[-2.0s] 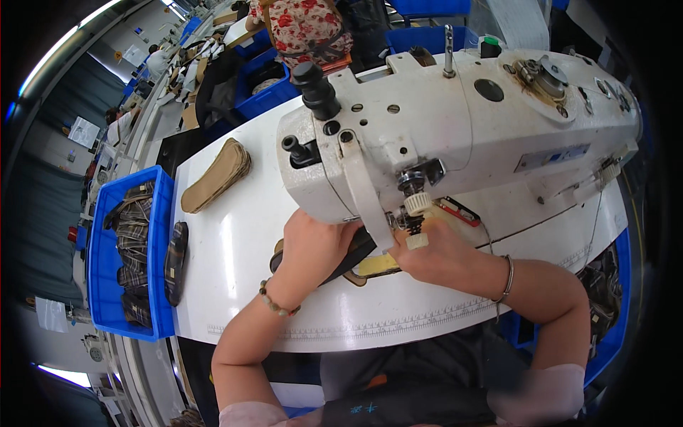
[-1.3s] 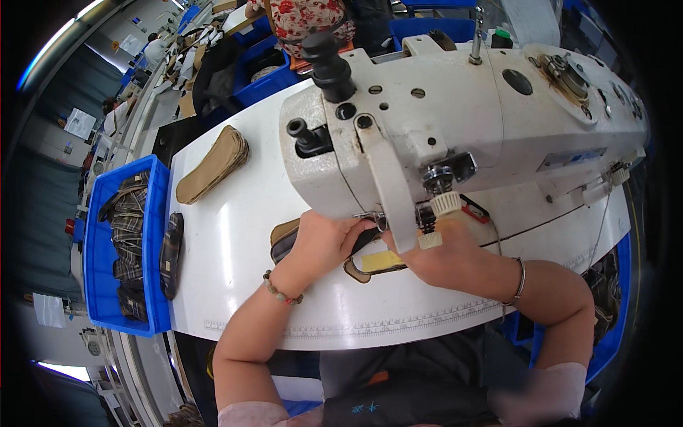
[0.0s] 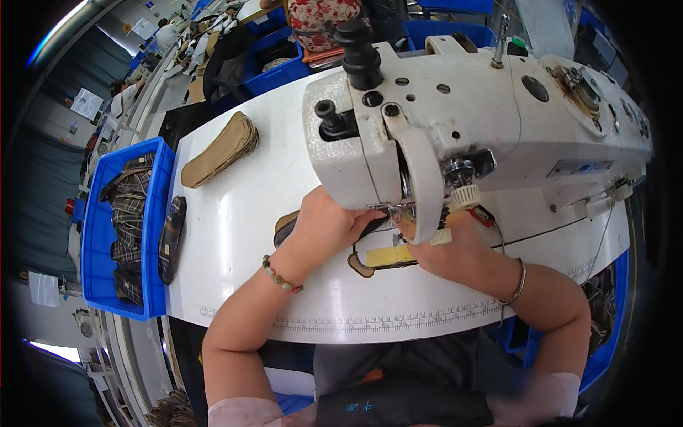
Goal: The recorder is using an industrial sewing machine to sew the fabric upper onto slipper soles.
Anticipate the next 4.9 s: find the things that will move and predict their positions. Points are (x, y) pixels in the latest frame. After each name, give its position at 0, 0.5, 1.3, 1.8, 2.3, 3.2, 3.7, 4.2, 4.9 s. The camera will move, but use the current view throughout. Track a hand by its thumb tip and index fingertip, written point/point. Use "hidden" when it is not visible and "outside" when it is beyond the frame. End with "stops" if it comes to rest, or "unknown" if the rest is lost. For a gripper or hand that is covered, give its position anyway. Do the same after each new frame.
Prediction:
dark plaid slipper upper with tan sole: (326, 228) (335, 258) (342, 259) (344, 265) (355, 280) (364, 275) (377, 261) (381, 248) (383, 231)
left hand: (377, 218)/(379, 199) (375, 214)/(378, 196) (377, 212)/(377, 192) (373, 212)/(373, 190) (378, 215)/(367, 190) (364, 210)/(360, 191) (370, 321)/(394, 264) (374, 299)/(394, 267) (370, 280)/(387, 248)
right hand: (412, 238)/(401, 221) (413, 242)/(405, 227) (402, 245)/(384, 227) (403, 240)/(388, 223) (403, 266)/(399, 255) (389, 314)/(395, 301) (402, 304)/(410, 295) (398, 307)/(407, 296) (402, 288)/(407, 273)

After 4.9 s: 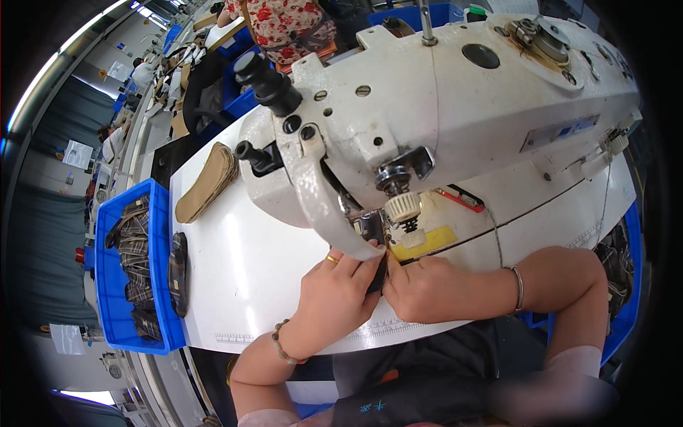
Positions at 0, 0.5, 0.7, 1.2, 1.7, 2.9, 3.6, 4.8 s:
dark plaid slipper upper with tan sole: (372, 235) (373, 233) (372, 229) (372, 230) (370, 223) (373, 224) (375, 224) (352, 225)
left hand: (368, 285)/(378, 252) (370, 282)/(386, 250) (371, 285)/(387, 251) (372, 254)/(385, 229) (349, 248)/(361, 227) (369, 256)/(371, 232) (371, 256)/(377, 240) (346, 241)/(330, 227)
right hand: (402, 288)/(404, 272) (401, 297)/(410, 284) (400, 296)/(410, 286) (398, 274)/(401, 266) (395, 250)/(400, 244) (392, 247)/(393, 241) (407, 278)/(394, 259) (390, 229)/(392, 226)

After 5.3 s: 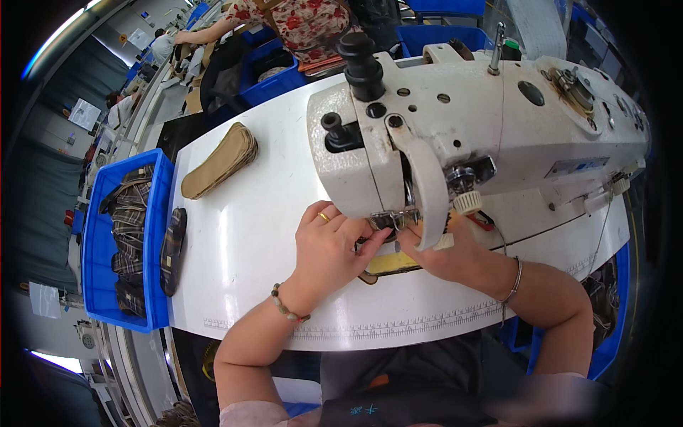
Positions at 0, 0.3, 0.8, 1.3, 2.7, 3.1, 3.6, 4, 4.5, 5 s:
left hand: (380, 234)/(369, 231) (374, 238)/(371, 237) (380, 237)/(383, 224) (380, 235)/(384, 220) (380, 241)/(382, 231) (382, 237)/(386, 226) (379, 235)/(387, 223) (373, 227)/(379, 214) (376, 222)/(371, 212) (362, 222)/(360, 202)
right hand: (408, 240)/(404, 234) (406, 238)/(400, 232) (417, 244)/(416, 240) (418, 267)/(399, 248) (416, 263)/(398, 242) (415, 251)/(398, 231) (418, 252)/(399, 230) (413, 255)/(408, 246) (414, 262)/(419, 260) (410, 263)/(414, 259)

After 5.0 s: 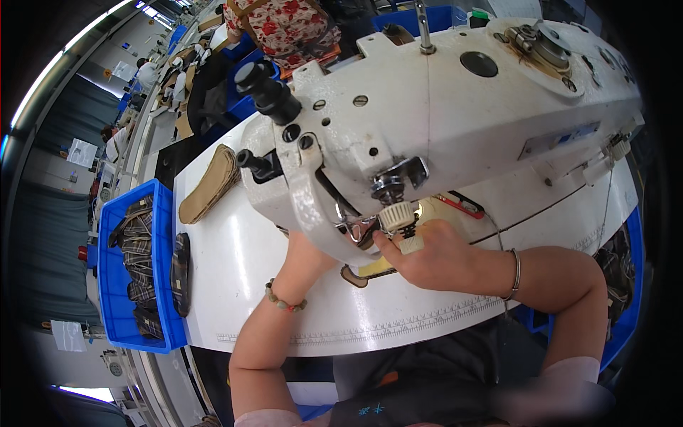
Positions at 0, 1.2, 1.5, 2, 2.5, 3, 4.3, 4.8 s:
dark plaid slipper upper with tan sole: (357, 227) (299, 247) (303, 250) (353, 236) (341, 244) (327, 260) (342, 270) (343, 289)
left hand: (351, 225)/(347, 205) (364, 219)/(345, 213) (354, 216)/(346, 204) (333, 243)/(349, 231) (321, 235)/(335, 220) (362, 253)/(380, 235) (362, 253)/(369, 233) (359, 247)/(363, 235)
right hand: (402, 261)/(406, 257) (398, 266)/(386, 253) (400, 268)/(403, 265) (397, 264)/(400, 263) (392, 269)/(392, 264) (392, 271)/(393, 268) (393, 266)/(392, 259) (407, 258)/(383, 240)

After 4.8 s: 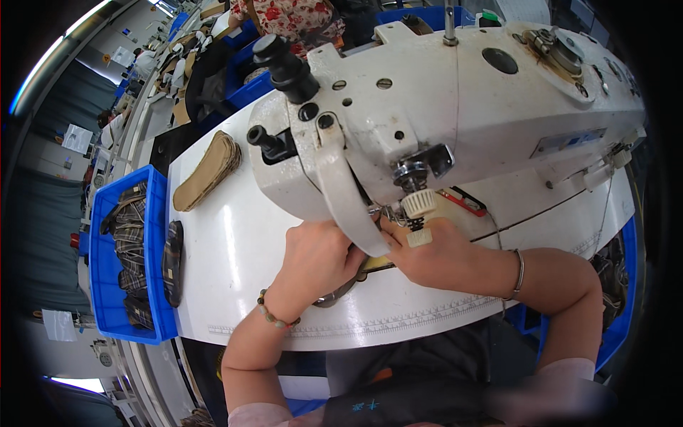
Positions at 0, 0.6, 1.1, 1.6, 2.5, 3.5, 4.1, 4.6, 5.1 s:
dark plaid slipper upper with tan sole: (339, 283) (348, 286) (354, 286) (361, 284) (377, 283) (379, 262) (379, 252) (379, 243) (377, 245)
left hand: (358, 240)/(362, 228) (359, 236)/(361, 233) (361, 234)/(356, 233) (358, 248)/(364, 226) (368, 245)/(382, 228) (374, 272)/(389, 253) (372, 249)/(380, 239) (374, 261)/(386, 253) (372, 243)/(384, 232)
right hand: (405, 253)/(381, 234) (399, 259)/(390, 249) (398, 248)/(394, 244) (398, 275)/(400, 269) (405, 273)/(410, 268) (407, 299)/(411, 287) (408, 278)/(409, 265) (406, 289)/(401, 269) (403, 273)/(397, 257)

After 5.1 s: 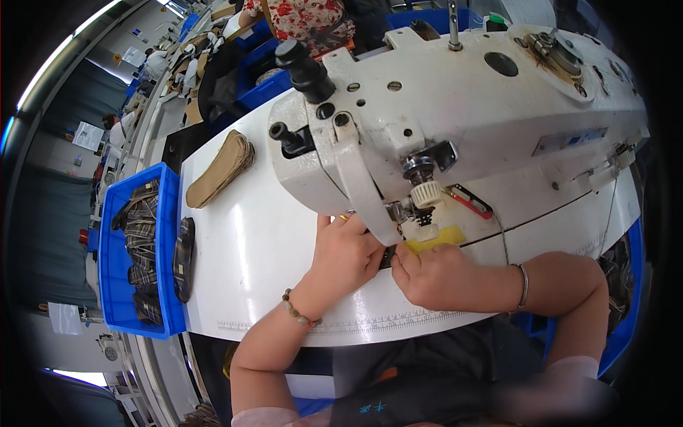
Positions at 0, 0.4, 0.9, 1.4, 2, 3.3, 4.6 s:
dark plaid slipper upper with tan sole: (386, 243) (386, 224) (382, 222) (387, 223) (383, 229) (374, 224) (338, 207)
left hand: (381, 241)/(393, 231) (376, 236)/(384, 222) (364, 257)/(384, 240) (380, 252)/(387, 243) (380, 259)/(391, 245) (377, 227)/(386, 213) (368, 230)/(379, 217)
right hand: (411, 272)/(405, 255) (409, 266)/(409, 259) (409, 269)/(407, 259) (413, 269)/(403, 252) (414, 270)/(403, 253) (419, 237)/(399, 223) (415, 234)/(396, 219)

